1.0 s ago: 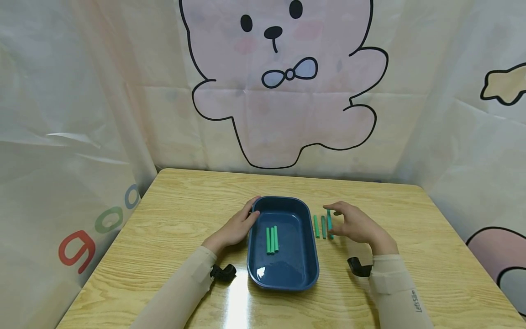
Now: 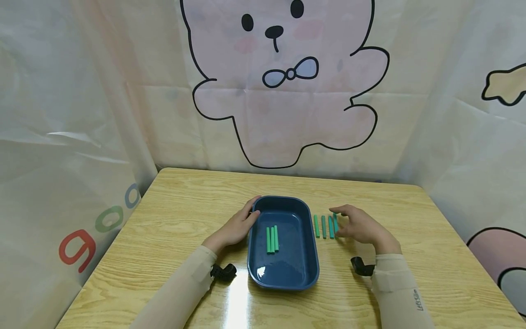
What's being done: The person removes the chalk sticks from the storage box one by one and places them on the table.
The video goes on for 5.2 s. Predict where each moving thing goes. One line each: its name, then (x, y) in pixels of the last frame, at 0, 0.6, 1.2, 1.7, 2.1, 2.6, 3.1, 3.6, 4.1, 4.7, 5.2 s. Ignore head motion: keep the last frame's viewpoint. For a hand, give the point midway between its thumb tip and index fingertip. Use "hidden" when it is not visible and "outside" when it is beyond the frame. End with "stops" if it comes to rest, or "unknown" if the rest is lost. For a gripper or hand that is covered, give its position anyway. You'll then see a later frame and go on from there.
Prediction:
right hand: (336, 223) (338, 225) (337, 226) (336, 223) (334, 221) (329, 218) (322, 215) (318, 213) (313, 213) (307, 215) (301, 220)

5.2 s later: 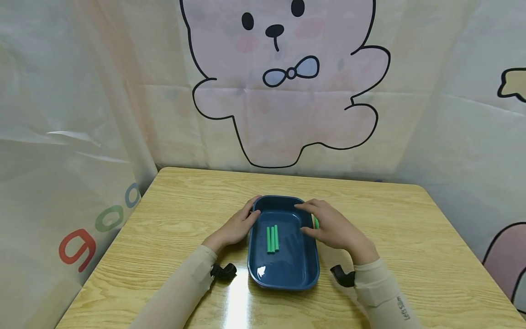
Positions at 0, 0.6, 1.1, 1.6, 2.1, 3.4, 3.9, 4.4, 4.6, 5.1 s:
right hand: (302, 219) (294, 226) (288, 230) (282, 235) (280, 237) (277, 241) stops

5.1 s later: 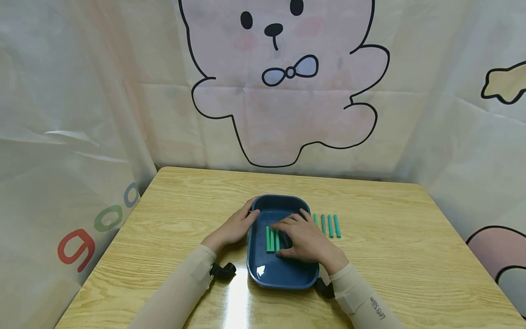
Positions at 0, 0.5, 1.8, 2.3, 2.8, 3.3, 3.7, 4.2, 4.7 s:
green chalk stick: (277, 240) (278, 239) (291, 227) (296, 227) (301, 226) (307, 224) stops
right hand: (276, 241) (278, 240) (291, 228) (296, 227) (301, 226) (308, 225) stops

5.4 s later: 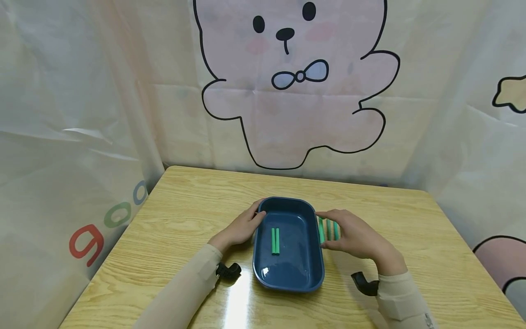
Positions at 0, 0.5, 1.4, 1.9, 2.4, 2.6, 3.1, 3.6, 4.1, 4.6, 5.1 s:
green chalk stick: (321, 231) (325, 235) (327, 247) (327, 249) (326, 252) stops
right hand: (323, 231) (327, 234) (327, 244) (328, 250) (327, 253) (326, 255) stops

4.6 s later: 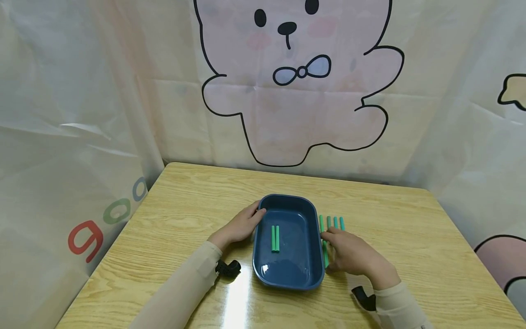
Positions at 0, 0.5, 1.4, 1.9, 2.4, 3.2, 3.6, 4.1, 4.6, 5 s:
right hand: (327, 256) (326, 256) (325, 256) (325, 256) (326, 254) (327, 246) (330, 243) (331, 239) (325, 235) (319, 234)

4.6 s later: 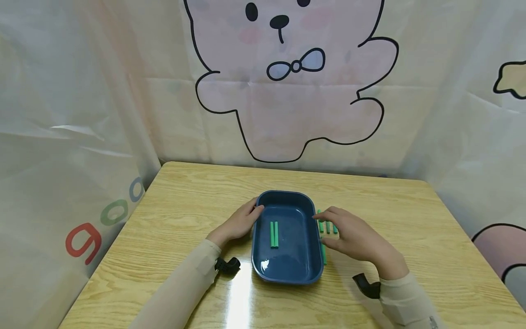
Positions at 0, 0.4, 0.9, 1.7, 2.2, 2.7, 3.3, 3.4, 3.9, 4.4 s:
right hand: (322, 231) (316, 230) (307, 231) (298, 233) (292, 234) (286, 235) (282, 236) (282, 236) stops

